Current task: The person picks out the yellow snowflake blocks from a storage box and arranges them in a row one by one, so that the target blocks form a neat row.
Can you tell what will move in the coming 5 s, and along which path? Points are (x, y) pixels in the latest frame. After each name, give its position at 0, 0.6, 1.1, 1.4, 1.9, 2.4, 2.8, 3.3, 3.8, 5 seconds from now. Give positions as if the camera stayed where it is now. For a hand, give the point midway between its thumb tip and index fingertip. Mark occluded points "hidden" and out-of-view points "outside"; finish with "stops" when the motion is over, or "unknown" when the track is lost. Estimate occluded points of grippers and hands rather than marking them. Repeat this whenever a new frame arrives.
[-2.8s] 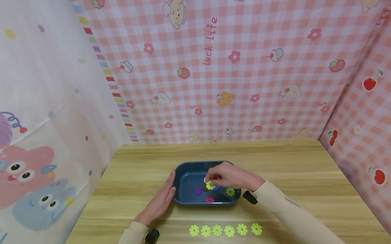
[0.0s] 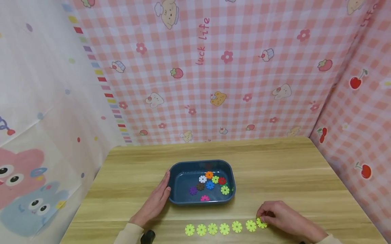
left hand: (170, 177) (170, 177) (170, 177) (170, 177) (170, 176) (170, 176) (170, 177) (170, 176) (190, 168) (215, 178)
right hand: (254, 214) (255, 216) (256, 216) (255, 216) (256, 216) (255, 207) (238, 187) (227, 179) (226, 180) unknown

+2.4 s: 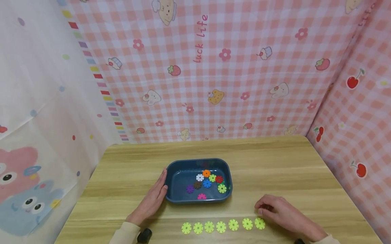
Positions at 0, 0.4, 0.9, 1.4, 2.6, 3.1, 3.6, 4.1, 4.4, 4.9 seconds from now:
yellow snowflake block: (213, 178) (213, 178) (213, 178) (213, 178) (213, 178) (214, 179) (213, 181) (211, 177) (210, 174) (206, 172)
left hand: (167, 175) (167, 175) (167, 175) (187, 167) (212, 176) (213, 177) (214, 180) (213, 177) (211, 174) (207, 171)
right hand: (251, 205) (235, 186) (224, 178) (224, 179) unknown

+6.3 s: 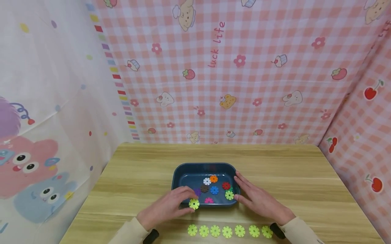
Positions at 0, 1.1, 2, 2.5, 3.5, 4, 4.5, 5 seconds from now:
yellow snowflake block: (194, 203) (180, 222) (179, 228) stops
left hand: (195, 201) (183, 219) (183, 224) (186, 222) (226, 186) (228, 192) stops

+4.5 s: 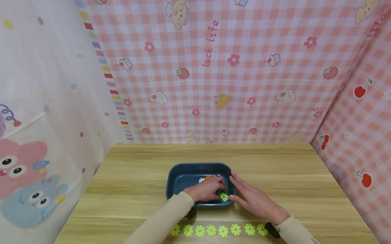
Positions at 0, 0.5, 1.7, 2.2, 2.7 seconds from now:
yellow snowflake block: (224, 197) (223, 197) (215, 190) (207, 192) (199, 197)
left hand: (223, 193) (222, 193) (214, 184) (207, 186) (198, 190)

